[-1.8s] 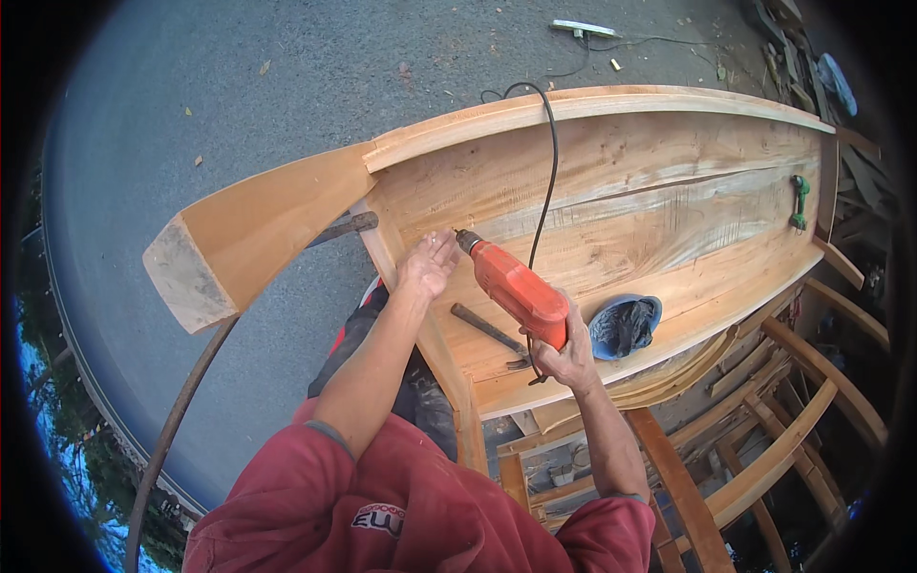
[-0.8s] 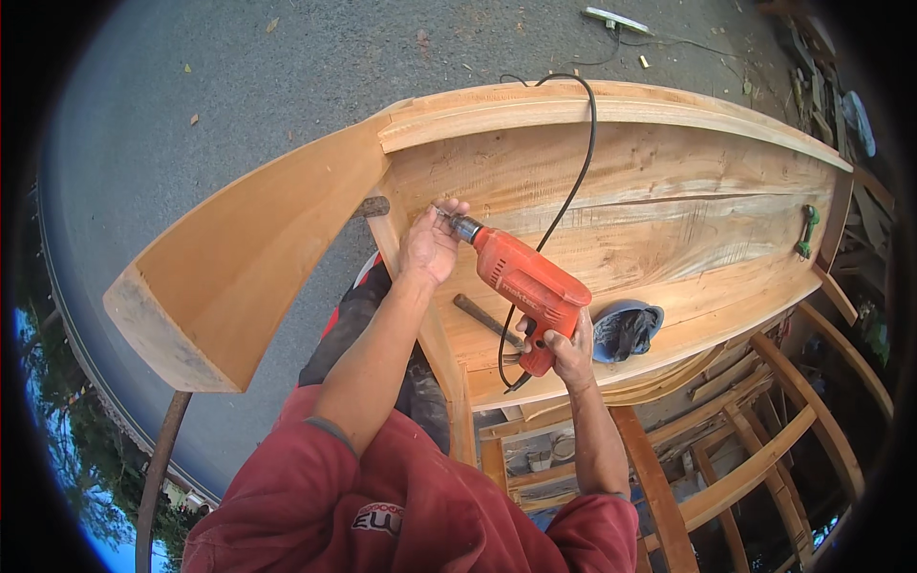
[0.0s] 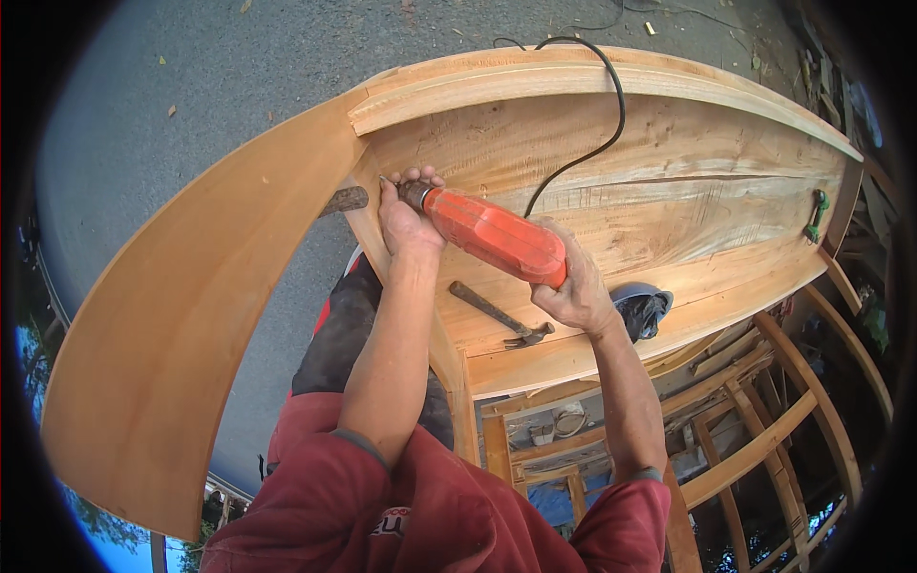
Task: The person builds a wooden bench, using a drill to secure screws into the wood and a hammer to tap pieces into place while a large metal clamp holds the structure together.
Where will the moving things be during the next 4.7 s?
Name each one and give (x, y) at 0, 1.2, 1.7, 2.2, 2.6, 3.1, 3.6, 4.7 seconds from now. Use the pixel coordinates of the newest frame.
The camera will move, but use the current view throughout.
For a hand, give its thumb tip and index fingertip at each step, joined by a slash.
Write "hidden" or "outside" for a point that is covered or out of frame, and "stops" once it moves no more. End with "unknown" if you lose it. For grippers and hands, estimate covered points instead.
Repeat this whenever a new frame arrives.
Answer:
orange corded drill: (494, 236) (459, 247) (463, 243) (458, 238) (462, 243) (452, 238) (447, 228) (550, 268)
left hand: (380, 182)/(395, 178) (394, 185)/(421, 188) (402, 183)/(420, 188) (393, 178)/(422, 180) (403, 182)/(448, 178) (388, 184)/(436, 173) (386, 179)/(436, 170) (201, 347)/(203, 320)
right hand: (540, 282)/(535, 220) (501, 288)/(489, 216) (513, 276)/(483, 205) (512, 264)/(478, 201) (515, 259)/(480, 198) (504, 261)/(464, 206) (493, 247)/(457, 192) (517, 312)/(510, 317)

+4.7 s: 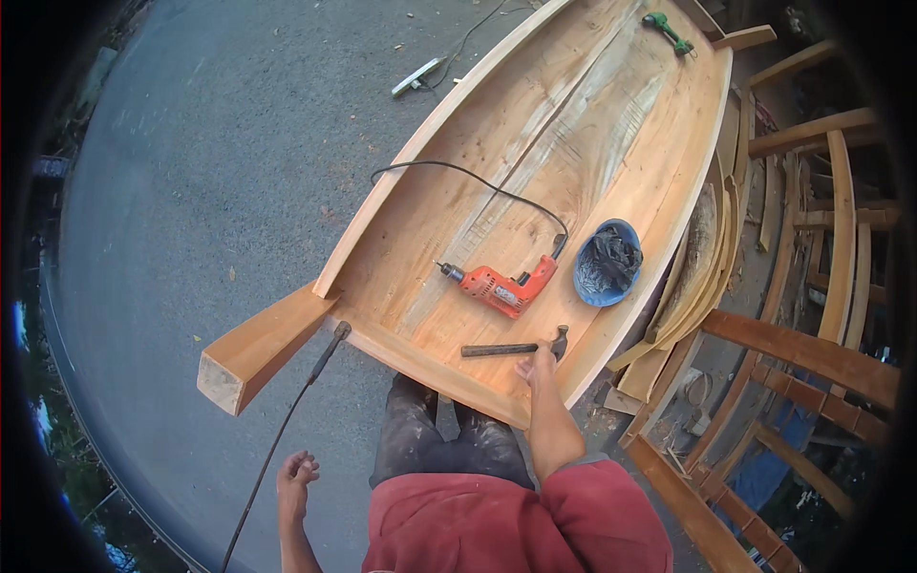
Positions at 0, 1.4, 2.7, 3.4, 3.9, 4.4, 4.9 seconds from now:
claw hammer: (516, 348) (315, 440) (407, 452) (404, 466) (402, 437) (397, 425) (403, 422)
long metal bar clamp: (281, 433) (245, 544) outside outside outside outside outside
left hand: (306, 465)/(306, 455) outside/(207, 572) outside outside outside outside outside
right hand: (536, 338)/(539, 346) (298, 427)/(290, 406) (398, 459)/(421, 445) (396, 482)/(419, 475) (398, 452)/(416, 439) (398, 448)/(408, 438) (412, 447)/(420, 439)

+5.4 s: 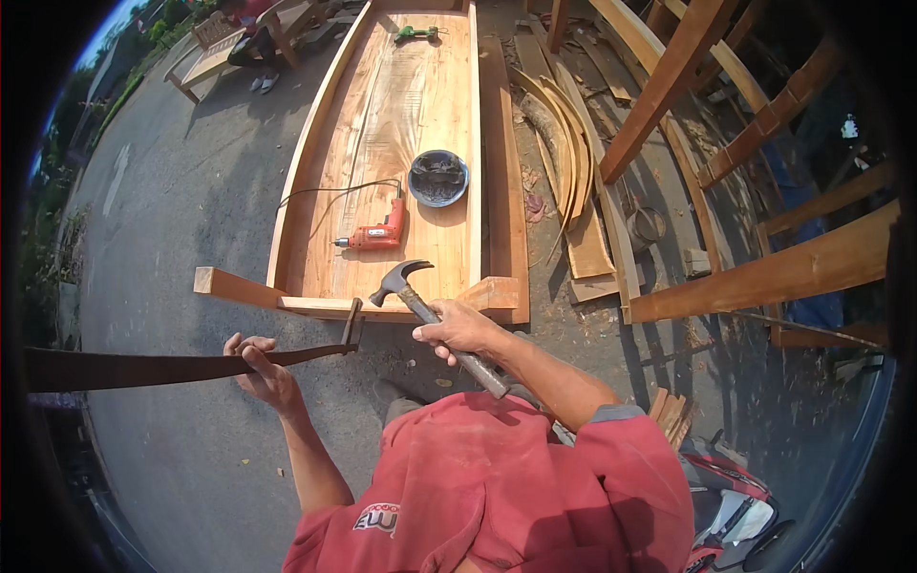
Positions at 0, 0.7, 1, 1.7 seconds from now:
claw hammer: (430, 318) (481, 227) (443, 162) (423, 126)
long metal bar clamp: (229, 365) (216, 379) stops
left hand: (249, 353)/(249, 337) (495, 298)/(486, 281) (513, 301)/(505, 290) (495, 319)/(479, 320)
right hand: (415, 334)/(424, 330) (480, 242)/(487, 242) (449, 173)/(448, 170) (415, 137)/(417, 137)

